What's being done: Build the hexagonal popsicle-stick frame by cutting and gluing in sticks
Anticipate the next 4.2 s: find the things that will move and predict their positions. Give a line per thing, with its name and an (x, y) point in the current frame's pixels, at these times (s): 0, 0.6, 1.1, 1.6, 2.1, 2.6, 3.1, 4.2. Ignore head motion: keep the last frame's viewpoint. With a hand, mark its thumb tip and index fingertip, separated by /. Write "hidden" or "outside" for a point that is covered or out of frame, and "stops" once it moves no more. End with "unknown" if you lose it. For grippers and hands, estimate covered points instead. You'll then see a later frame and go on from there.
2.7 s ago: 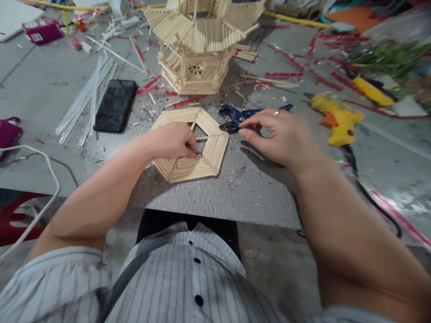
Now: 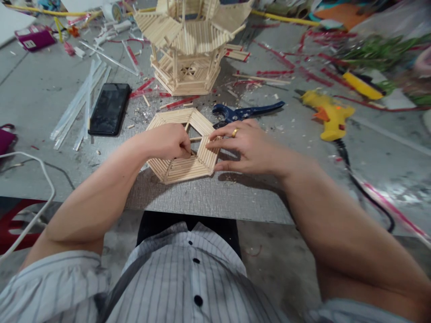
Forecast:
left hand: (187, 156)/(186, 160) (186, 155)/(186, 160) (185, 156)/(186, 160) (186, 156)/(186, 160) (187, 156)/(186, 160) (186, 156)/(186, 160) (191, 153)/(191, 156) (164, 121)/(161, 115)
right hand: (210, 168)/(206, 152) (210, 167)/(205, 151) (210, 169)/(205, 151) (211, 169)/(205, 151) (211, 168)/(204, 152) (211, 168)/(205, 151) (212, 160)/(205, 148) (243, 128)/(245, 120)

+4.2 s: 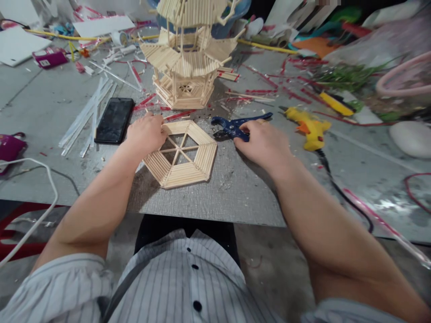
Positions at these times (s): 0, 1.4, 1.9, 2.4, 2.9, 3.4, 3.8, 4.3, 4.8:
hexagonal wooden stick frame: (179, 153) (185, 167) (186, 166) (191, 155) stops
long thin wooden stick: hidden hidden hidden hidden hidden hidden hidden (244, 96) (205, 110)
left hand: (166, 131)/(162, 126) (176, 138)/(183, 137) (172, 134)/(176, 131) (178, 130)/(176, 121) (187, 142)/(183, 122) (182, 135)/(178, 123) (180, 134)/(178, 126) (180, 130)/(179, 127) (175, 114)/(174, 125)
right hand: (236, 138)/(238, 132) (211, 164)/(204, 160) (204, 174)/(204, 161) (203, 166)/(212, 155) (203, 165)/(214, 159) (206, 164)/(208, 158) (240, 117)/(238, 120) (256, 102)/(253, 104) (235, 111)/(229, 113)

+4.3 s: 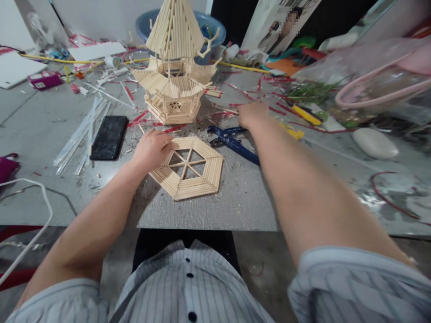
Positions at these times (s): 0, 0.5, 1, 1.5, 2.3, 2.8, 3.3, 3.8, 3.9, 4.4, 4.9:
hexagonal wooden stick frame: (186, 166) (187, 167) (187, 167) (187, 167) (175, 163) stops
long thin wooden stick: (229, 111) (194, 126) (198, 159) (205, 128) (209, 141) (206, 156) (205, 166) stops
left hand: (173, 145)/(172, 141) (167, 131)/(167, 140) (187, 169)/(187, 172) (187, 149)/(186, 154) (188, 162)/(193, 163) (185, 167)/(190, 167) (186, 168)/(190, 168) (187, 170)/(191, 168) (187, 170)/(189, 169) (184, 170)/(185, 171) (183, 171)/(184, 174)
right hand: (240, 116)/(238, 118) (222, 127)/(217, 128) (206, 156)/(199, 157) (209, 158)/(206, 158) (209, 159)/(204, 160) (219, 150)/(211, 151) (212, 158)/(205, 157) (205, 167)/(203, 168) stops

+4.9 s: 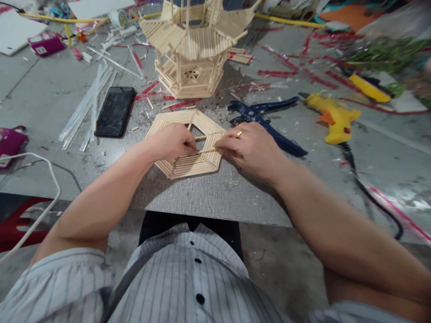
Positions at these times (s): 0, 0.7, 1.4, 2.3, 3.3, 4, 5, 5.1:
blue cutting pliers: (258, 118) (258, 118) (258, 118) (305, 55) (342, 54) (241, 111) (224, 129) (224, 129)
long thin wooden stick: (215, 149) (215, 149) (228, 140) (219, 75) (240, 105) (224, 61) (237, 90) (237, 91)
left hand: (193, 153)/(194, 156) (193, 153)/(193, 156) (195, 149)/(195, 153) (200, 116)/(197, 119) (213, 136)/(209, 142) (204, 109)/(195, 120) (204, 127)/(198, 133) (204, 126)/(197, 133)
right hand: (219, 148)/(213, 151) (219, 148)/(212, 151) (248, 116)/(237, 119) (265, 103)/(274, 110) (265, 127)/(262, 130) (240, 136)/(242, 101) (232, 146)/(224, 124) (231, 147)/(224, 125)

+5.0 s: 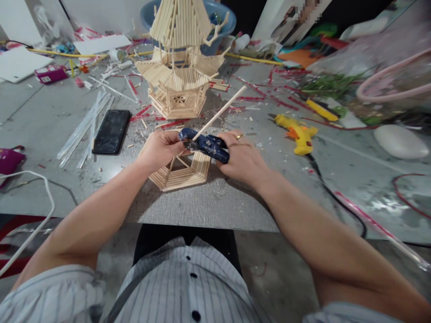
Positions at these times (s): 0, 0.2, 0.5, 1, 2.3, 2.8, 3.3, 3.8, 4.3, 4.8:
hexagonal wooden stick frame: (176, 160) (176, 160) (176, 160) (176, 160) (176, 160) (176, 160) (176, 160) (176, 160) (165, 150) (153, 145)
blue cutting pliers: (209, 146) (209, 146) (209, 147) (209, 147) (208, 141) (209, 141) (209, 143) (217, 139) (235, 138) (224, 148)
long thin wooden stick: (217, 116) (217, 116) (216, 117) (216, 117) (208, 107) (203, 113) (200, 121) (207, 117) (223, 116) (217, 129)
left hand: (192, 145)/(187, 150) (192, 144)/(187, 150) (190, 144)/(186, 149) (188, 144)/(186, 149) (187, 134)/(185, 143) (186, 135)/(185, 144) (184, 139)/(178, 149) (190, 137)/(187, 141) (192, 176)/(199, 161) (200, 138)/(191, 136)
right hand: (218, 161)/(210, 141) (218, 161)/(210, 143) (216, 161)/(210, 143) (217, 162)/(210, 142) (211, 156)/(215, 152) (213, 160)/(214, 158) (210, 160)/(217, 162) (215, 157)/(221, 156) (225, 150)/(227, 151) (219, 161)/(227, 161)

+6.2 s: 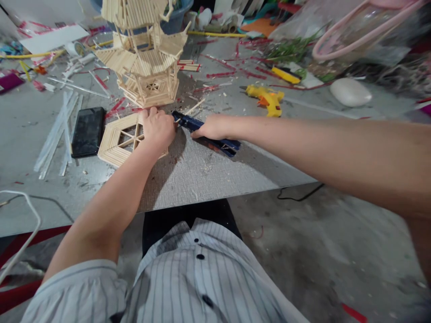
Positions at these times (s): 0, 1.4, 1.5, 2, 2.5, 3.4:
hexagonal wooden stick frame: (133, 140) (133, 140) (133, 140) (133, 140) (133, 140) (154, 150)
blue cutting pliers: (199, 129) (197, 129) (198, 129) (197, 126) (201, 108) (194, 116)
long thin wooden stick: (191, 110) (191, 109) (192, 109) (180, 92) stops
short wooden stick piece: hidden hidden hidden (175, 121) (171, 111) (163, 137)
left hand: (171, 123)/(170, 127) (172, 123)/(170, 125) (171, 122)/(168, 124) (174, 122)/(170, 126) (170, 116)/(172, 121) (166, 148)/(164, 152)
right hand: (190, 138)/(200, 142) (189, 138)/(198, 142) (189, 137)/(198, 142) (188, 132)/(201, 139) (193, 124)/(212, 111) (189, 129)/(200, 104)

